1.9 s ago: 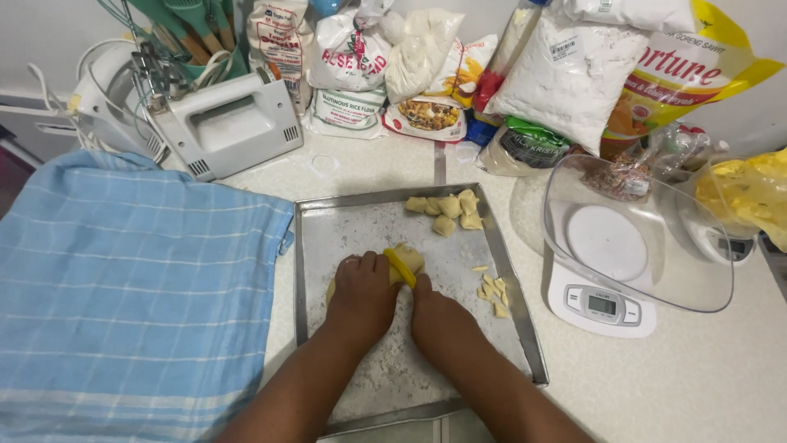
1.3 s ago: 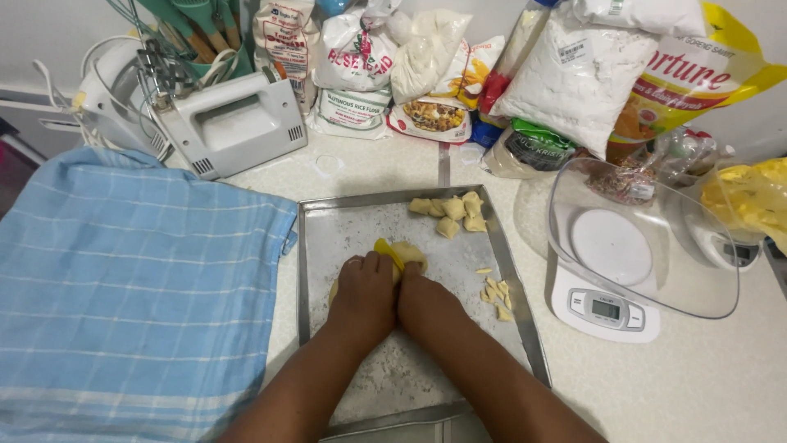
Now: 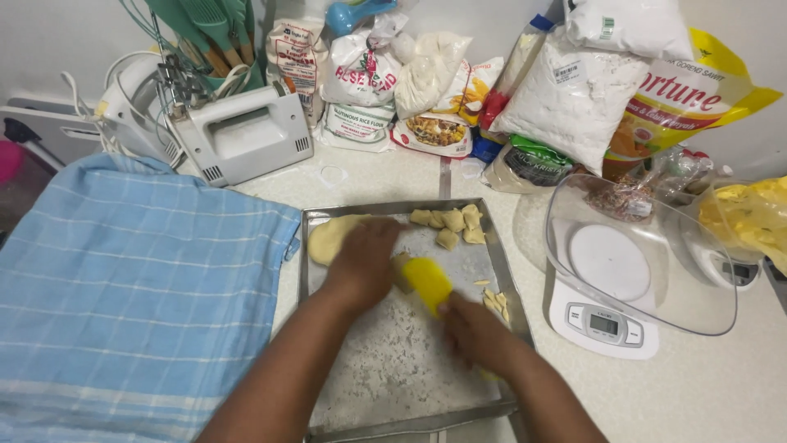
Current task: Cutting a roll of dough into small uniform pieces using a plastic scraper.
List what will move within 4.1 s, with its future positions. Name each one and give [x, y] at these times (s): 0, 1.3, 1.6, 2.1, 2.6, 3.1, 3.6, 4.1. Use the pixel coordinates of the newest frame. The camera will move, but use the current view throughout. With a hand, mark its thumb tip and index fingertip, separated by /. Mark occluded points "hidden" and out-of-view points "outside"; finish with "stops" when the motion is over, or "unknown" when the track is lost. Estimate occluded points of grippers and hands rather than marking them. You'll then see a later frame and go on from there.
yellow plastic scraper: [430, 285] [484, 251] [473, 254] [469, 254] [471, 259] [476, 257] [480, 254] [483, 240]
short roll of dough: [402, 273] [434, 282] [429, 278] [425, 277] [425, 283] [427, 287] [428, 293] [430, 270]
left hand: [393, 265]/[409, 225] [421, 270]/[425, 266] [430, 286]/[430, 261] [425, 283]/[423, 264] [424, 282]/[424, 272] [428, 295]/[430, 267] [430, 298]/[430, 286] [425, 279]/[425, 266]
right hand: [443, 309]/[443, 325] [445, 282]/[445, 264] [437, 300]/[441, 271] [427, 301]/[439, 269] [440, 294]/[440, 273] [436, 293]/[438, 277] [443, 291]/[442, 280] [486, 257]/[481, 255]

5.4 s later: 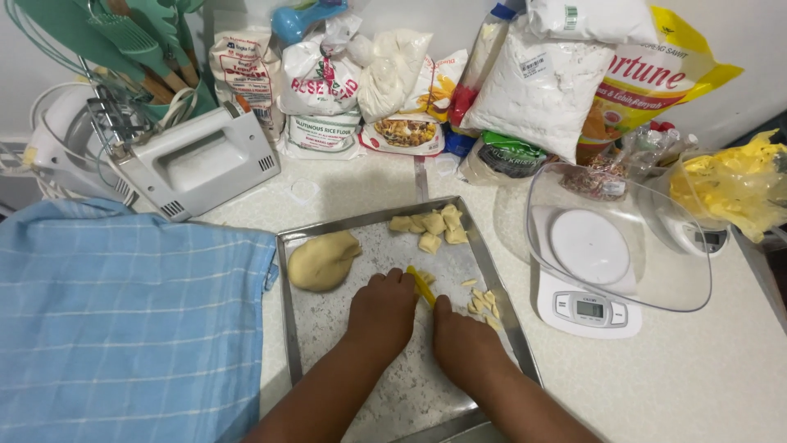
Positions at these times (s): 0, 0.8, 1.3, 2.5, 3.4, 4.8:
yellow plastic scraper: [422, 285] [429, 292] [408, 291] [405, 292] [380, 293] [590, 208]
short roll of dough: [409, 283] [400, 294] [392, 291] [384, 293] [379, 298] hidden
left hand: [400, 309]/[407, 287] [389, 284]/[392, 269] [395, 300]/[389, 292] [389, 303]/[379, 302] [378, 308]/[371, 304] [401, 298]/[403, 280]
right hand: [440, 328]/[438, 316] [445, 326]/[448, 320] [427, 334]/[427, 313] [429, 337]/[428, 323] [394, 338]/[397, 305] [596, 252]/[593, 248]

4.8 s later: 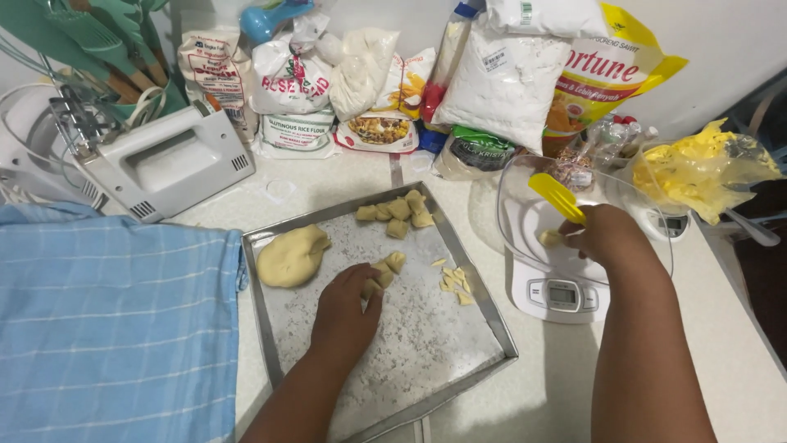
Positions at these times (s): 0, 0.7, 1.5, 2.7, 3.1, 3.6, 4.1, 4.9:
yellow plastic scraper: [558, 198] [606, 180] [583, 191] [459, 253] [433, 268] [462, 250] [445, 253] [405, 267]
small piece of dough: [551, 237] [551, 235] [551, 235] [435, 284] [400, 308] [374, 280] [376, 287] [388, 299]
left hand: [378, 291]/[380, 274] [376, 292]/[379, 278] [362, 293]/[378, 278] [418, 312]/[415, 272] [411, 300]/[411, 292] [378, 276]/[381, 267] [378, 285]/[389, 279] [381, 278]/[398, 272]
right hand: [566, 240]/[564, 236] [601, 205]/[612, 204] [581, 217]/[591, 216] [443, 287]/[445, 277] [410, 307]/[413, 301] [473, 282]/[479, 271] [460, 284]/[458, 268] [399, 294]/[401, 284]

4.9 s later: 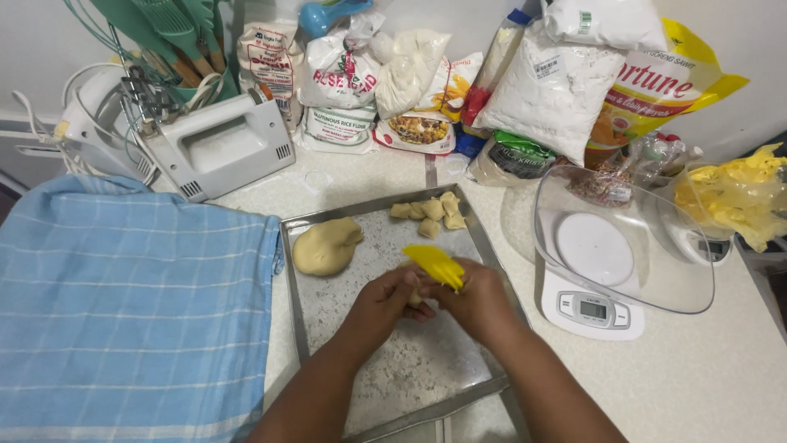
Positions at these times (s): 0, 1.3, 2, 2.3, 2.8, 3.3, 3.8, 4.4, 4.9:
yellow plastic scraper: [437, 266] [641, 204] [634, 206] [630, 206] [594, 221] [557, 193] [384, 200] [371, 282] [631, 192]
small piece of dough: [416, 297] [588, 245] [588, 245] [588, 245] [589, 246] [544, 215] [403, 229] stops
small piece of dough: [395, 283] [395, 283] [395, 283] [395, 283] [395, 283] [395, 283] [395, 283] [398, 294] [605, 233]
left hand: [413, 274]/[429, 270] [381, 267]/[388, 253] [380, 266]/[387, 252] [380, 266]/[387, 252] [381, 268]/[388, 254] [377, 266]/[384, 251] [364, 269]/[377, 251] [322, 257]/[317, 246] [349, 254]/[343, 243]
right hand: [428, 291]/[431, 282] [635, 229]/[642, 226] [630, 230]/[632, 233] [628, 233]/[629, 235] [595, 247]/[605, 245] [549, 231]/[561, 198] [404, 226]/[402, 214] [407, 305]/[389, 288] [604, 235]/[618, 226]

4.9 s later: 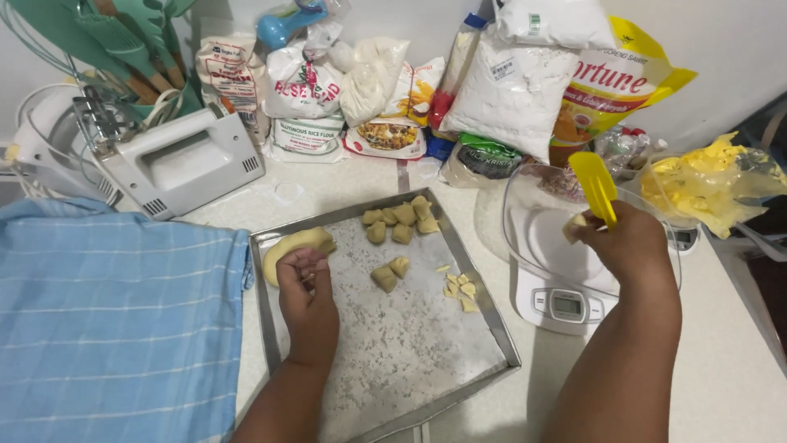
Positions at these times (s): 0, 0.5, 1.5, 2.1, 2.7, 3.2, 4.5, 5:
yellow plastic scraper: [595, 186] [602, 201] [603, 205] [573, 217] [517, 218] [405, 278] [379, 295] [383, 297]
small piece of dough: [574, 228] [561, 252] [561, 252] [562, 253] [489, 238] [373, 294] [370, 297] [365, 300]
left hand: [319, 263]/[313, 252] [327, 265]/[320, 252] [335, 268]/[331, 257] [335, 269]/[332, 257] [377, 282]/[369, 261] [387, 293]/[384, 283] [375, 299]/[364, 294] [367, 303]/[359, 299]
right hand: [573, 230]/[586, 220] [600, 222]/[603, 228] [605, 229]/[599, 242] [573, 249]/[575, 239] [503, 249]/[504, 215] [409, 300]/[414, 264] [404, 330]/[400, 315] [415, 329]/[410, 315]

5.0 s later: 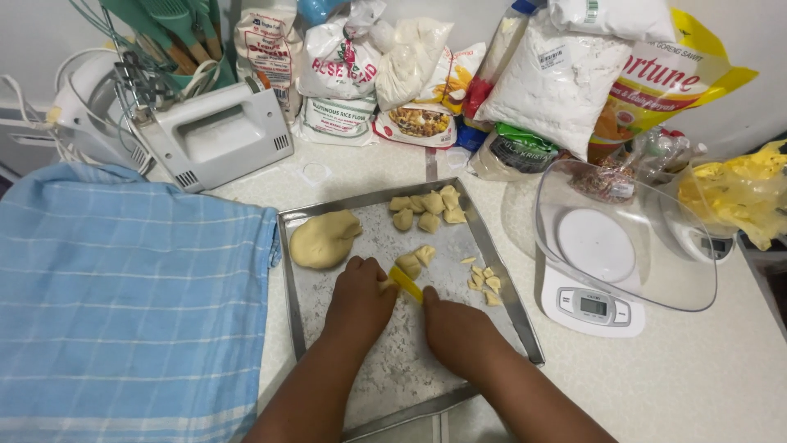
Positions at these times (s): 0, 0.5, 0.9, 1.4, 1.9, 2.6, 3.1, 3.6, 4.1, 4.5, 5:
yellow plastic scraper: [406, 283] [428, 263] [389, 280] [469, 252] [551, 193] [647, 205] [644, 209] [637, 208] [631, 209] [586, 231] [509, 232]
small piece of dough: [387, 285] [370, 266] [332, 237] [391, 254] [544, 215] [587, 247] [587, 247] [587, 247] [587, 247] [584, 251] [486, 253]
left hand: [390, 288]/[382, 284] [379, 265]/[364, 252] [324, 242]/[326, 223] [385, 255]/[378, 232] [399, 266]/[392, 240] [392, 263]/[388, 240] [393, 263]/[389, 241] [393, 265]/[390, 244] [393, 265]/[390, 245] [394, 266]/[391, 246] [420, 289]/[416, 254]
right hand: [438, 318]/[432, 304] [437, 300]/[443, 278] [418, 298]/[408, 285] [470, 276]/[465, 249] [550, 233]/[558, 197] [642, 219]/[639, 227] [655, 237]/[637, 226] [648, 237]/[634, 226] [640, 239]/[633, 229] [589, 257]/[604, 251] [506, 264]/[501, 235]

